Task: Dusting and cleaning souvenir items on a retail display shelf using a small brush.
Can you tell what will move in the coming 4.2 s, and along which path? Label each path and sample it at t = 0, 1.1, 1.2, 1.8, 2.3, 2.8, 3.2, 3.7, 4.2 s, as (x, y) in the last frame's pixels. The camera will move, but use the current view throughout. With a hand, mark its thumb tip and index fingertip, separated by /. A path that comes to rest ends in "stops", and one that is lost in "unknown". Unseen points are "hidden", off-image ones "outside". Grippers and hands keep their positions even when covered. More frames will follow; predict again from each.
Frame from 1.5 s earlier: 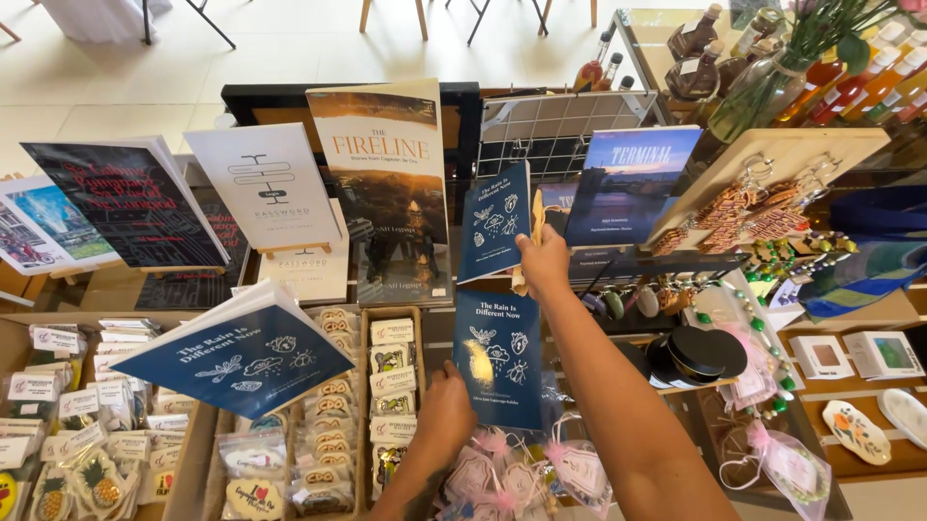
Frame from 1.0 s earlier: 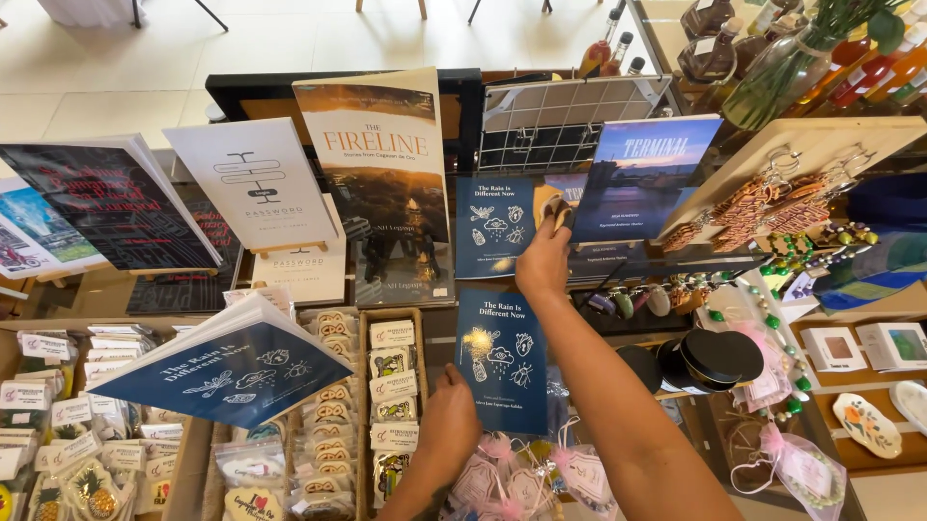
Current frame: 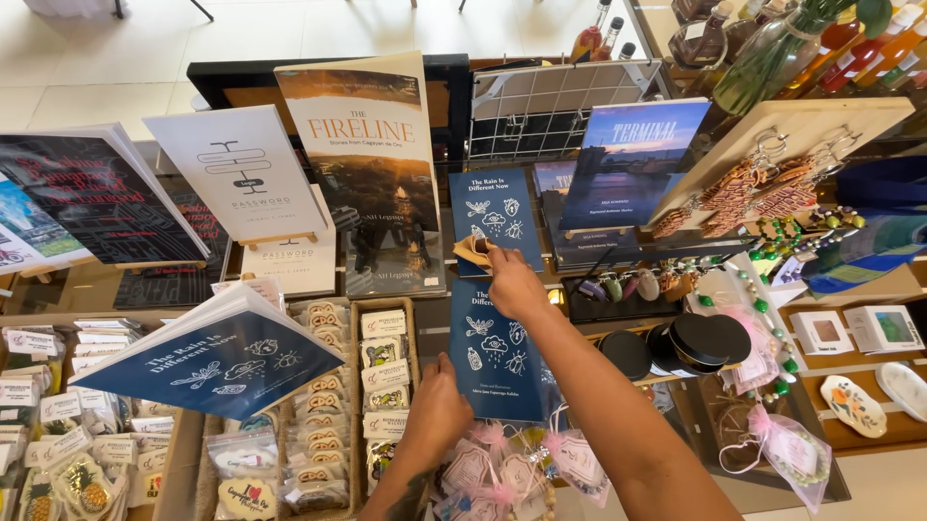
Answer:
tan and brown dusting cloth: (472, 252) (551, 262) (557, 271) (485, 264) (476, 374) (558, 420) (558, 410) (550, 328) (525, 310)
blue 'The Rain Is Different Now' book: (495, 350) (501, 342) (500, 339) (520, 311) (495, 277) (503, 299) (510, 303) (516, 247) (511, 214)
left hand: (456, 399)/(437, 354) (470, 376)/(472, 346) (463, 373)/(463, 337) (467, 373)/(461, 321) (460, 350)/(443, 297) (465, 356)/(458, 314) (473, 334)/(475, 305) (488, 278)/(491, 253) (492, 243)/(467, 224)
right hand: (501, 275)/(492, 254) (554, 265)/(547, 252) (563, 278)/(556, 262) (516, 314)/(496, 271) (504, 424)/(484, 382) (547, 364)/(533, 343) (561, 366)/(541, 359) (557, 285)/(540, 292) (519, 322)/(553, 284)

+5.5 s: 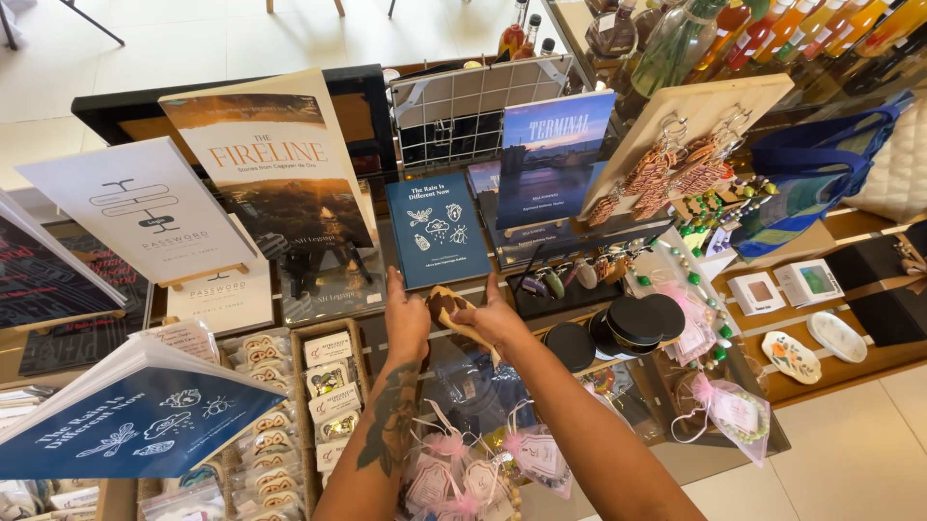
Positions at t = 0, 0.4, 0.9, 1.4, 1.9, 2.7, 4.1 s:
tan and brown dusting cloth: (455, 311) (453, 308) (450, 309) (450, 308) (448, 306) (431, 357) (77, 465)
blue book with small wooden easel: (142, 415) (142, 415) (142, 415) (142, 415) (142, 415) (142, 415) (166, 397)
left hand: (415, 297)/(391, 267) (410, 302)/(388, 269) (412, 305)/(391, 270) (415, 306)/(392, 272) (416, 303)/(391, 269) (409, 326)/(397, 291) (36, 493)/(29, 466)
right hand: (454, 318)/(496, 275) (455, 312)/(502, 267) (454, 315)/(495, 273) (454, 315)/(495, 273) (452, 314)/(498, 271) (456, 379)/(419, 360) (180, 459)/(92, 470)

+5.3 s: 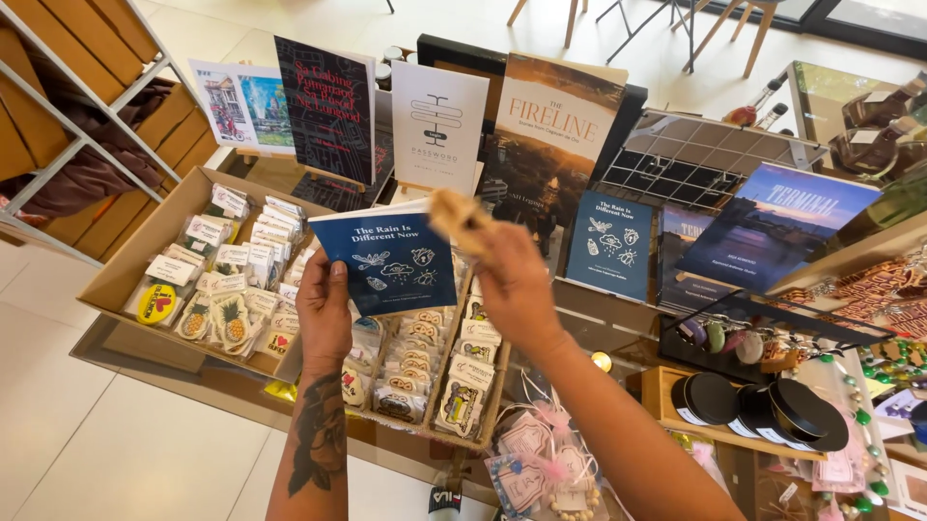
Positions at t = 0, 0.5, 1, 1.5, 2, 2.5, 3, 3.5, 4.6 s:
tan and brown dusting cloth: (458, 221) (482, 258) (467, 265) (476, 270) (550, 280) (664, 319) (694, 322) (653, 361) (640, 367)
blue book with small wooden easel: (388, 260) (389, 259) (394, 261) (402, 257) (473, 244) (603, 261) (630, 261) (636, 255) (666, 225)
left hand: (339, 265)/(342, 246) (370, 332)/(360, 276) (384, 324)/(379, 300) (388, 319)/(386, 301) (446, 312)/(446, 299) (552, 320)/(555, 308) (582, 317)/(584, 309) (585, 312)/(582, 307) (619, 285)/(617, 281)
right hand: (475, 263)/(470, 239) (472, 307)/(470, 278) (446, 316)/(452, 294) (449, 312)/(450, 294) (512, 321)/(513, 297) (613, 342)/(622, 316) (646, 338)/(651, 318) (631, 364)/(645, 338) (623, 414)/(625, 378)

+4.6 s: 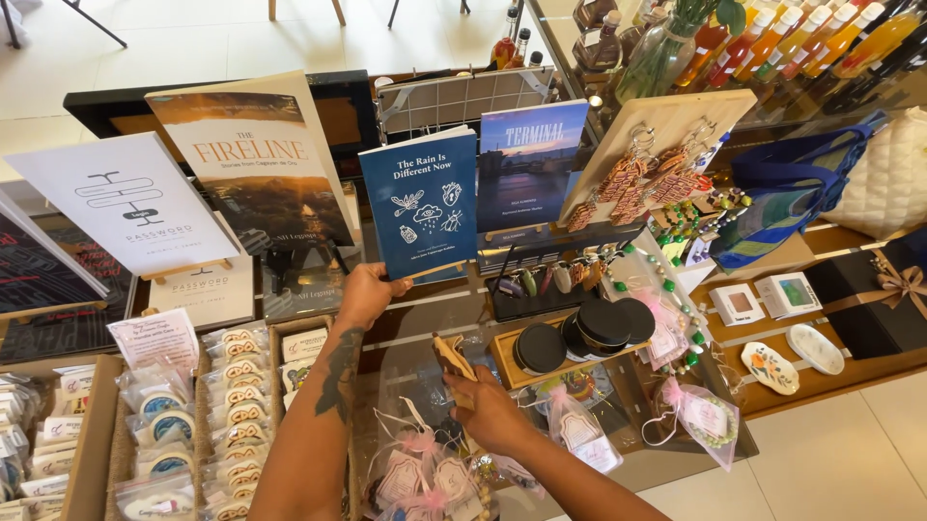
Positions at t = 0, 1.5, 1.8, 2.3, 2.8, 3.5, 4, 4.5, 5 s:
tan and brown dusting cloth: (453, 357) (449, 349) (449, 347) (449, 347) (449, 342) (388, 347) (409, 360) (475, 429) (600, 364)
left hand: (410, 282)/(408, 278) (414, 271)/(404, 254) (412, 268)/(401, 257) (411, 264)/(399, 250) (398, 283)/(376, 257) (336, 383)/(334, 362) (397, 441)/(394, 427) (454, 446)/(449, 431) (474, 344)/(469, 329)
right hand: (454, 414)/(446, 375) (451, 404)/(442, 366) (451, 403)/(441, 366) (451, 403)/(441, 366) (451, 386)/(437, 357) (421, 378)/(395, 353) (415, 378)/(407, 357) (483, 443)/(477, 406) (613, 390)/(595, 360)

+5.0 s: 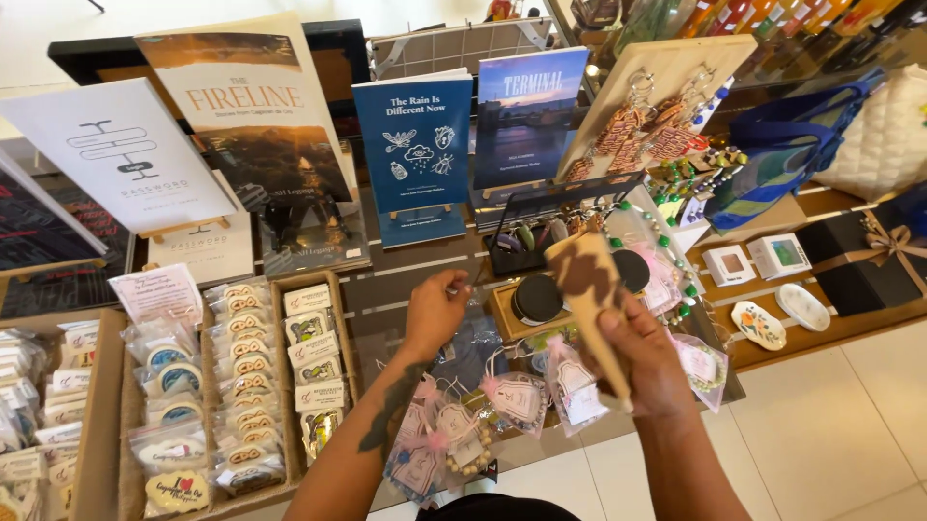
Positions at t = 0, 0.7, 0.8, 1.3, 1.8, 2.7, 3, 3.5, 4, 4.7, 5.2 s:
tan and brown dusting cloth: (591, 297) (670, 274) (675, 274) (708, 289) (684, 289) (666, 292) (662, 293) (644, 292) (611, 293) (579, 293) (559, 289)
wooden tray of black-lidded jars: (550, 300) (550, 300) (550, 300) (550, 300) (550, 300) (580, 288) (576, 288) (549, 297) (512, 302) (470, 302) (450, 301)
left hand: (469, 289)/(464, 275) (505, 259)/(495, 235) (504, 258)/(492, 236) (509, 311)/(496, 289) (506, 315)/(488, 275) (534, 336)/(511, 255) (527, 338)/(505, 256) (497, 347)/(476, 262) (451, 357)/(432, 269) (401, 360)/(392, 263) (381, 356)/(369, 255)
right hand: (603, 319)/(586, 293) (687, 291)/(669, 267) (693, 291)/(675, 266) (708, 285)/(696, 287) (682, 285)/(680, 281) (663, 295)/(664, 290) (659, 292)/(658, 289) (642, 293)/(639, 291) (610, 296)/(606, 289) (578, 296)/(574, 296) (557, 293)/(556, 293)

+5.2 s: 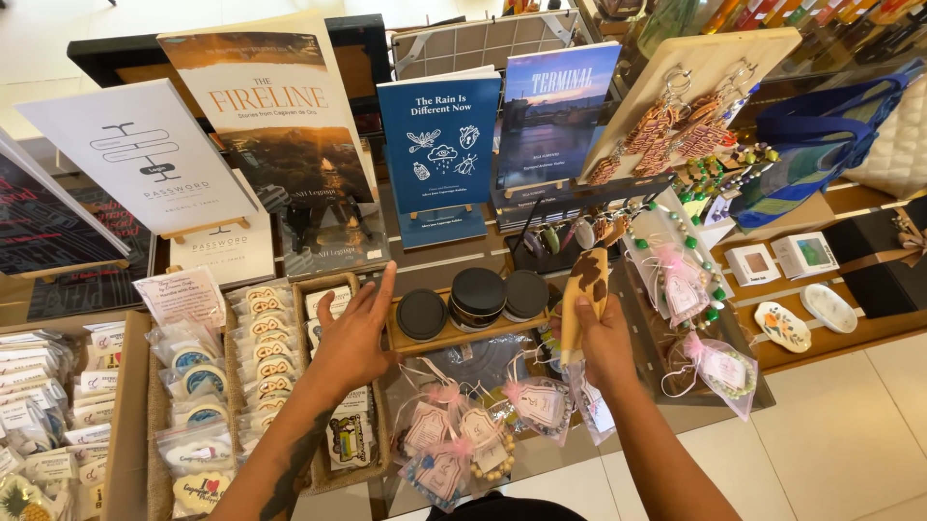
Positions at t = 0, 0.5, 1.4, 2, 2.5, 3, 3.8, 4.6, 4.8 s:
tan and brown dusting cloth: (584, 294) (568, 296) (561, 281) (557, 274) (557, 274) (613, 299) (578, 350) (688, 325) (752, 305)
wooden tray of black-lidded jars: (471, 307) (452, 304) (441, 281) stops
left hand: (400, 364)/(388, 261) (381, 357)/(368, 256) (380, 332)/(342, 245) (377, 330)/(340, 243) (378, 329)/(338, 243) (371, 330)/(326, 250) (367, 331)/(318, 260) (525, 374)/(517, 337) (612, 338)/(608, 314)
right hand: (582, 298)/(580, 297) (567, 299)/(566, 294) (558, 282)/(558, 280) (555, 274)/(555, 272) (555, 274)/(555, 273) (610, 303)/(607, 299) (573, 358)/(574, 345) (698, 331)/(694, 307) (761, 316)/(750, 298)

